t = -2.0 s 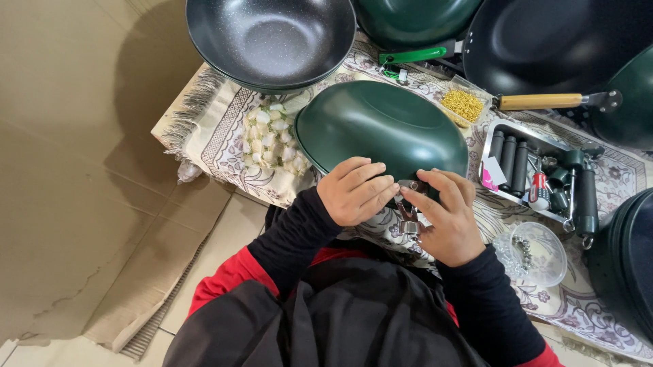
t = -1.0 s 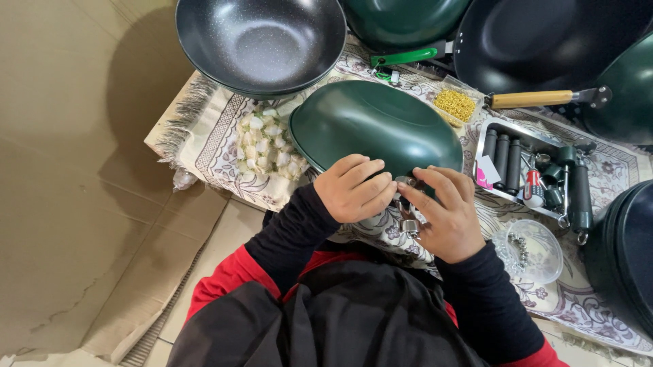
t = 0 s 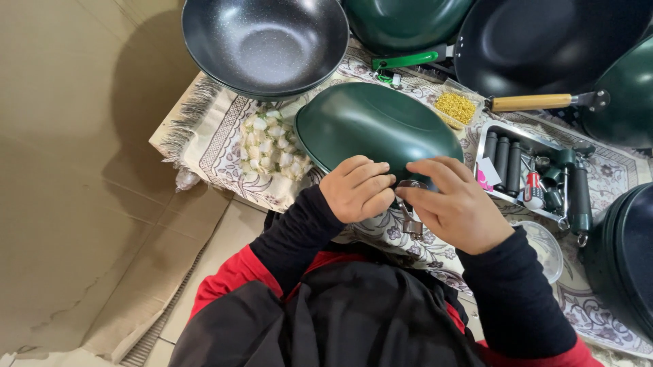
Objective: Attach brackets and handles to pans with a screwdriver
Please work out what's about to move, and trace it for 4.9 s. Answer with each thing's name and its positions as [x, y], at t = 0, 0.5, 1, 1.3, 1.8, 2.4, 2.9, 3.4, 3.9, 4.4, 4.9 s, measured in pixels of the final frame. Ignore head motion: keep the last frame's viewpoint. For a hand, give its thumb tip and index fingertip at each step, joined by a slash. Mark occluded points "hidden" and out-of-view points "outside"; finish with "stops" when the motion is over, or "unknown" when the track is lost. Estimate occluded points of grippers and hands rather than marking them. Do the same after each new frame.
green wok with black speckled interior: [380, 134] [378, 136] [380, 137] [380, 137] [382, 138] [381, 139] [381, 139] [382, 140] [384, 140] [385, 139] [385, 154]
metal handle bracket: [410, 211] [412, 220] [410, 220] [409, 221] [411, 221] [409, 223] [409, 224] [409, 223] [409, 224] [410, 225] [405, 230]
left hand: [395, 195]/[392, 188] [395, 197]/[387, 194] [396, 202]/[387, 198] [396, 202]/[386, 200] [397, 204]/[387, 201] [397, 207]/[386, 203] [396, 206]/[385, 204] [397, 204]/[387, 204] [397, 203]/[387, 203] [398, 202]/[389, 202] [393, 210]/[398, 206]
right hand: [411, 194]/[406, 194] [400, 194]/[408, 191] [410, 196]/[407, 196] [405, 200]/[412, 197] [408, 199]/[408, 198] [407, 202]/[407, 200] [405, 201]/[405, 200] [405, 202]/[405, 200] [403, 203]/[405, 198] [400, 201]/[404, 196] [427, 231]/[426, 205]

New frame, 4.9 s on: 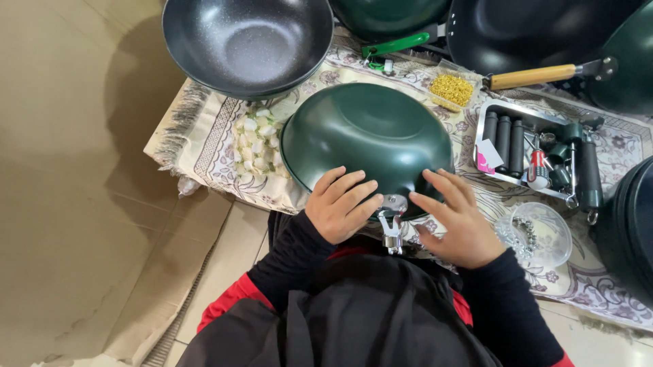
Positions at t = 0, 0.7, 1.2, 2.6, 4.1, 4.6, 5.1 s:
green wok with black speckled interior: [366, 145] [383, 136] [393, 147] [385, 150] [375, 156] [366, 148] [368, 149]
metal handle bracket: [392, 221] [468, 195] [530, 157] [475, 206] [402, 252] [392, 249] [391, 252]
stars-and-stripes screwdriver: [538, 164] [538, 164] [538, 164] [538, 164] [538, 164] [524, 165] [532, 166]
left hand: [375, 202]/[381, 197] [447, 184]/[447, 172] [495, 136]/[484, 130] [395, 242]/[409, 213] [372, 278]/[375, 278] [384, 241]/[389, 257] [386, 241]/[388, 246]
right hand: [418, 219]/[413, 193] [468, 185]/[471, 145] [506, 155]/[501, 142] [423, 208]/[434, 207] [525, 183]/[533, 179] [524, 166]/[547, 167] [535, 174]/[541, 166]

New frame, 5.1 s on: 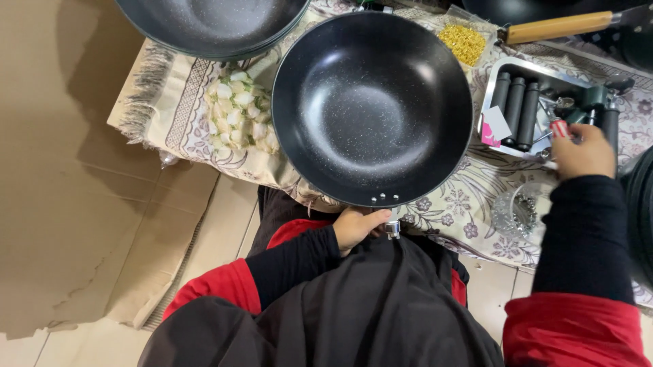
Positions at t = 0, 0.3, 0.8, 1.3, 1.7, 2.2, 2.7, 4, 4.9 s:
green wok with black speckled interior: [371, 110] [388, 111] [407, 110] [401, 114] [401, 114] [407, 113] stops
metal handle bracket: [393, 224] [380, 232] [369, 235] [352, 244] [352, 247] [358, 249] stops
stars-and-stripes screwdriver: [560, 131] [632, 157] [476, 198] [430, 200] [411, 199] [392, 197] [389, 197] [358, 197] [369, 197]
left hand: [389, 213]/[390, 217] [382, 220]/[384, 209] [373, 225]/[382, 217] [356, 234]/[368, 224] [355, 236]/[361, 220] [360, 237]/[361, 217] [360, 238]/[362, 219] [362, 238]/[364, 221] [363, 239]/[367, 222]
right hand: [563, 140]/[569, 129] [610, 183]/[605, 158] [480, 214]/[481, 188] [446, 211]/[437, 193] [428, 210]/[419, 192] [417, 199]/[408, 189] [418, 198]/[403, 189] [393, 183]/[395, 194] [402, 188]/[401, 192]

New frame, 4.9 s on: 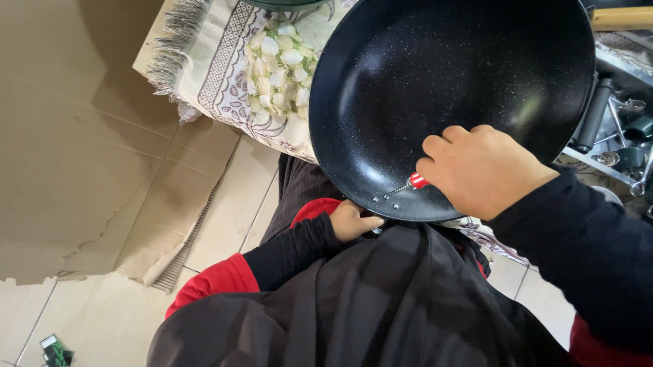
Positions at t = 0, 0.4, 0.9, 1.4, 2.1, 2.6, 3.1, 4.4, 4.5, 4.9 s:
stars-and-stripes screwdriver: [419, 180] [417, 183] [424, 172] [424, 169] [424, 167] [436, 172] stops
left hand: [381, 220]/[388, 203] [382, 220]/[387, 202] [382, 217]/[386, 197] [383, 217]/[387, 197] [384, 217]/[388, 197] [387, 215]/[375, 196] [385, 214]/[371, 200] [380, 214]/[371, 187] [380, 214]/[372, 187] [383, 211]/[369, 197]
right hand: [445, 173]/[443, 177] [459, 163]/[440, 173] [443, 177]/[424, 165] [434, 178]/[428, 147] [426, 170]/[438, 140] [441, 167]/[453, 140] [442, 165]/[461, 141] [451, 158]/[465, 143] [450, 158]/[464, 142] [444, 157]/[459, 139]

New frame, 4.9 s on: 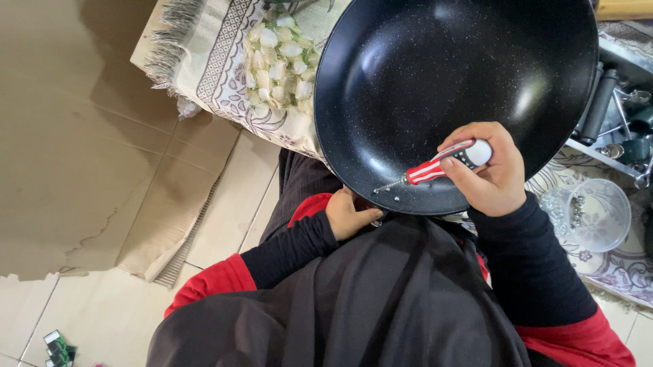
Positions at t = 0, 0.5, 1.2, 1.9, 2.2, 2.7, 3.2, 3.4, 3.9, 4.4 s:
green wok with black speckled interior: [455, 84] [455, 83] [457, 84] [458, 85] [456, 85] [444, 86] [439, 99] [442, 105] [446, 93] [441, 87]
metal handle bracket: [377, 222] [376, 223] [375, 221] [374, 223] [374, 223] [376, 215] [375, 217] [363, 215] stops
stars-and-stripes screwdriver: [434, 168] [426, 164] [424, 161] [423, 164] [425, 168] [434, 158] [445, 144] [437, 149] [417, 165] [418, 165]
left hand: [381, 210]/[367, 195] [380, 210]/[365, 195] [384, 212]/[372, 195] [379, 214]/[377, 191] [378, 215]/[373, 191] [380, 211]/[371, 186] [376, 200]/[377, 189] [364, 180]/[367, 171] [361, 191]/[352, 198] [360, 192]/[353, 196]
right hand: [442, 156]/[457, 138] [458, 156]/[441, 124] [445, 155]/[438, 124] [436, 171]/[449, 133] [431, 170]/[456, 142] [446, 148]/[455, 129] [467, 120]/[472, 111] [458, 125]/[461, 119] [428, 154]/[431, 140] [438, 169]/[432, 145]

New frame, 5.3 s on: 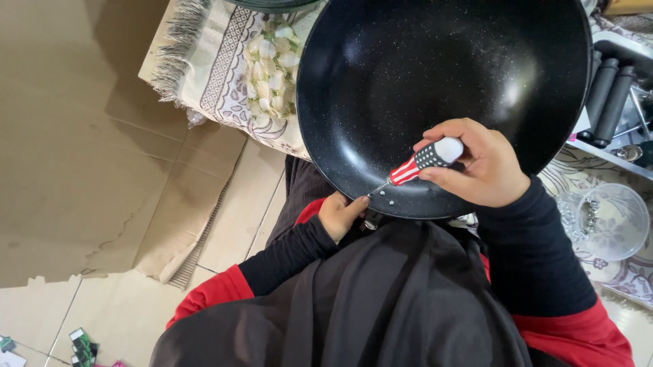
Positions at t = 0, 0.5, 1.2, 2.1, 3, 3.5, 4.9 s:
green wok with black speckled interior: [443, 84] [443, 81] [439, 78] [427, 84] [424, 91] [428, 98] [428, 90]
metal handle bracket: [370, 221] [371, 222] [369, 219] [378, 218] [382, 223] stops
stars-and-stripes screwdriver: [414, 166] [414, 172] [410, 170] [425, 167] [424, 167] [425, 163] [471, 157]
left hand: [366, 198]/[362, 210] [370, 199]/[365, 203] [371, 194]/[365, 194] [350, 193]/[322, 176] [381, 208]/[376, 201] [388, 206]/[378, 203] [378, 197]/[376, 207]
right hand: [421, 174]/[427, 135] [410, 169]/[419, 146] [416, 181]/[408, 148] [432, 174]/[426, 148] [423, 169]/[431, 139] [452, 146]/[434, 120] [478, 159]/[510, 126]

